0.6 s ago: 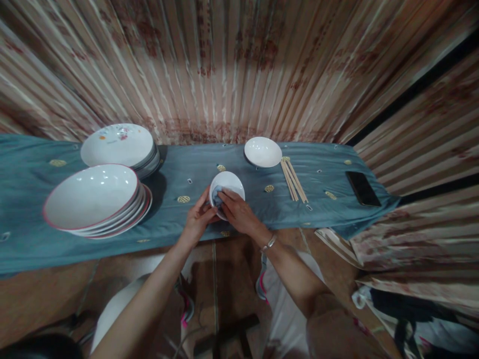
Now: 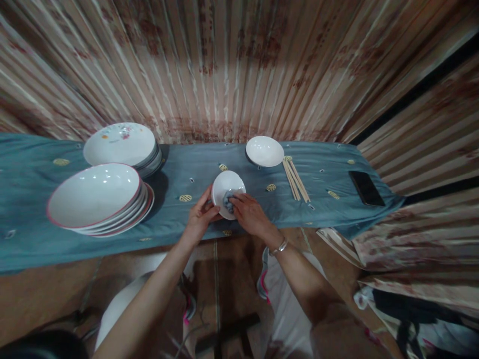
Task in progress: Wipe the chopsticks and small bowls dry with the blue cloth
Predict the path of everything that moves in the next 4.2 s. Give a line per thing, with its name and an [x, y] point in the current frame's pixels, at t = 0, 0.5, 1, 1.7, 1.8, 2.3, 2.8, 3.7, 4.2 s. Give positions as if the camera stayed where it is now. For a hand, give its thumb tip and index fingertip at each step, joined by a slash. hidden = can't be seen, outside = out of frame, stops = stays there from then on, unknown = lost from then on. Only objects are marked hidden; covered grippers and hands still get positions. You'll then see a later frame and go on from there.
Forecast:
light blue cloth: [229, 201] [230, 214] [233, 214] [236, 186] [235, 183] [221, 179] [217, 194] [231, 195] [229, 193]
left hand: [222, 206]/[212, 185] [222, 205]/[212, 185] [223, 205]/[211, 184] [223, 204]/[211, 184] [223, 205]/[211, 184] [223, 205]/[211, 185] [222, 206]/[210, 185] [222, 206]/[210, 185] [221, 210]/[229, 204]
right hand: [234, 207]/[227, 200] [233, 217]/[223, 209] [236, 216]/[227, 211] [242, 185]/[236, 181] [242, 182]/[236, 175] [225, 183]/[221, 169] [218, 198]/[211, 191] [239, 199]/[230, 198] [242, 195]/[234, 193]

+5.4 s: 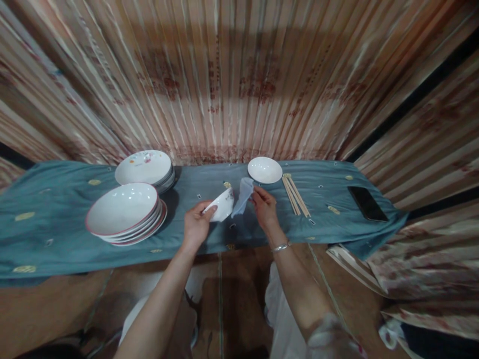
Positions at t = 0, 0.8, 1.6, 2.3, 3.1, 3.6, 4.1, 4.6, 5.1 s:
small white floral bowl: [220, 205] [214, 210] [211, 205] [209, 203] [209, 200] [217, 197] [220, 206] stops
light blue cloth: [243, 196] [224, 188] [232, 208] [225, 203] [202, 210] [206, 206] [217, 194] [236, 188] [242, 198]
left hand: [217, 206]/[216, 205] [204, 204]/[207, 208] [194, 201]/[201, 200] [191, 199]/[199, 191] [196, 199]/[207, 195] [196, 200]/[210, 197] [208, 200]/[215, 200] [215, 202]/[217, 207] [208, 200]/[211, 202]
right hand: [251, 190]/[247, 186] [225, 199]/[222, 183] [233, 195]/[227, 190] [219, 212]/[227, 197] [197, 234]/[199, 210] [201, 226]/[201, 205] [218, 209]/[214, 190] [245, 186]/[234, 183] [248, 186]/[233, 190]

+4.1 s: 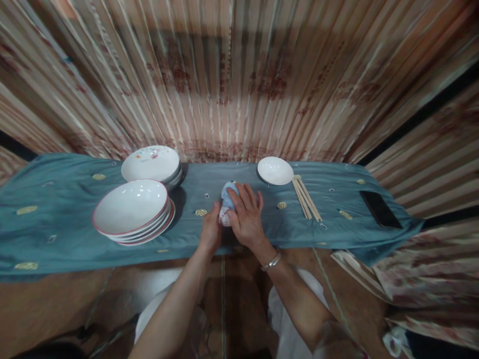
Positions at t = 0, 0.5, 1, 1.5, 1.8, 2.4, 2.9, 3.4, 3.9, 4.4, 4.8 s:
small white floral bowl: [231, 206] [236, 207] [233, 205] [226, 205] [222, 206] [222, 204] [222, 200] [224, 200] [229, 199] [233, 199] [237, 200]
light blue cloth: [229, 194] [248, 189] [252, 198] [247, 204] [244, 206] [240, 208] [228, 211] [224, 214] [221, 213] [224, 209] [227, 205]
left hand: [219, 200]/[225, 200] [227, 203]/[228, 208] [220, 199]/[221, 202] [208, 202]/[215, 195] [204, 203]/[210, 194] [205, 202]/[212, 193] [208, 202]/[215, 194] [214, 200]/[218, 199] [217, 200]/[220, 203] [216, 199]/[222, 207] [222, 200]/[228, 203]
right hand: [229, 210]/[226, 189] [258, 187]/[244, 183] [258, 187]/[242, 190] [253, 191]/[240, 192] [247, 200]/[243, 194] [233, 222]/[244, 201] [217, 236]/[228, 209] [214, 238]/[220, 211] [214, 237]/[219, 211] [219, 231]/[221, 207] [224, 223]/[225, 201]

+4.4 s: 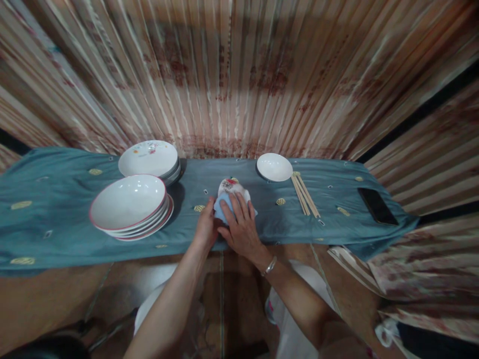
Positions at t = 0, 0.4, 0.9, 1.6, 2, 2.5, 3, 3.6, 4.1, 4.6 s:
small white floral bowl: [232, 194] [236, 196] [237, 198] [235, 205] [235, 205] [236, 205] [237, 203] [235, 202] [229, 202] [223, 202]
light blue cloth: [222, 204] [226, 201] [229, 195] [235, 189] [240, 186] [245, 185] [250, 186] [253, 195] [249, 202] hidden
left hand: [215, 195]/[221, 203] [220, 196]/[227, 199] [229, 208]/[231, 204] [231, 213]/[232, 209] [229, 215]/[231, 211] [226, 215]/[229, 212] [225, 215]/[228, 213] [222, 215]/[224, 210] [214, 210]/[215, 205] [209, 208]/[208, 202]
right hand: [217, 227]/[220, 203] [222, 219]/[224, 196] [227, 212]/[227, 191] [237, 205]/[235, 183] [244, 198]/[240, 181] [251, 192]/[244, 179] [259, 186]/[246, 179] [259, 185]/[246, 187] [256, 185]/[241, 188] unknown

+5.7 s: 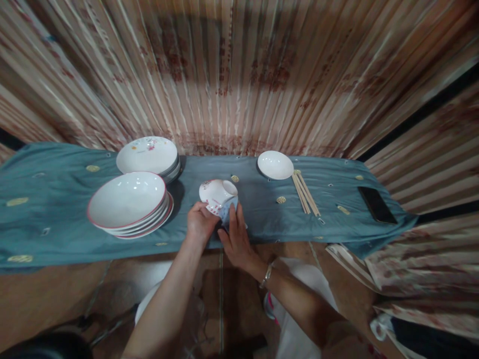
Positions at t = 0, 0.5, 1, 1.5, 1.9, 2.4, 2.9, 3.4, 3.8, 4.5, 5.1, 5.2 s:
small white floral bowl: [218, 196] [223, 193] [227, 197] [225, 198] [221, 198] [219, 199] [219, 199] [222, 198] [224, 197] [228, 198] stops
light blue cloth: [227, 210] [222, 204] [234, 194] [243, 204] [240, 207] [240, 210] [236, 206] [240, 207] [242, 204] [245, 198] [244, 208] [244, 209]
left hand: [210, 202]/[213, 185] [215, 206]/[213, 196] [217, 198]/[223, 191] [214, 197]/[219, 188] [210, 196]/[215, 187] [207, 195]/[212, 186] [206, 194]/[212, 185] [209, 194]/[214, 186] [214, 192]/[218, 186] [222, 195]/[221, 195] stops
right hand: [219, 231]/[231, 204] [219, 224]/[221, 201] [234, 206]/[234, 188] [249, 194]/[241, 188] [241, 201]/[239, 193] [240, 208]/[238, 196] [241, 216]/[235, 198] [244, 216]/[231, 200] [246, 212]/[233, 197] [253, 204]/[243, 190] [250, 211]/[240, 203] [249, 212]/[239, 203]

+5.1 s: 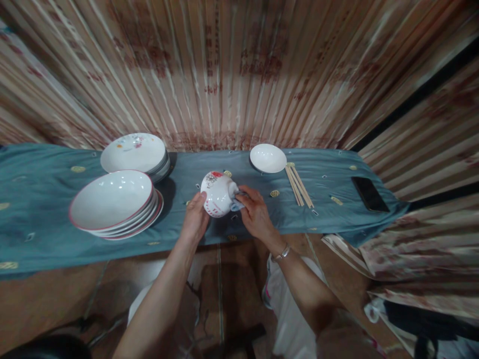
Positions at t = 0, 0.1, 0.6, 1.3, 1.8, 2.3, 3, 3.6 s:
light blue cloth: [237, 203] [236, 204] [236, 197] [235, 207] [235, 200] [237, 197] [241, 191] [238, 215]
right hand: [243, 206]/[232, 199] [242, 207]/[230, 199] [242, 204]/[232, 189] [240, 207]/[229, 201] [241, 203]/[230, 188] [236, 198]/[232, 192] [243, 193]/[240, 191] [229, 209]/[232, 201]

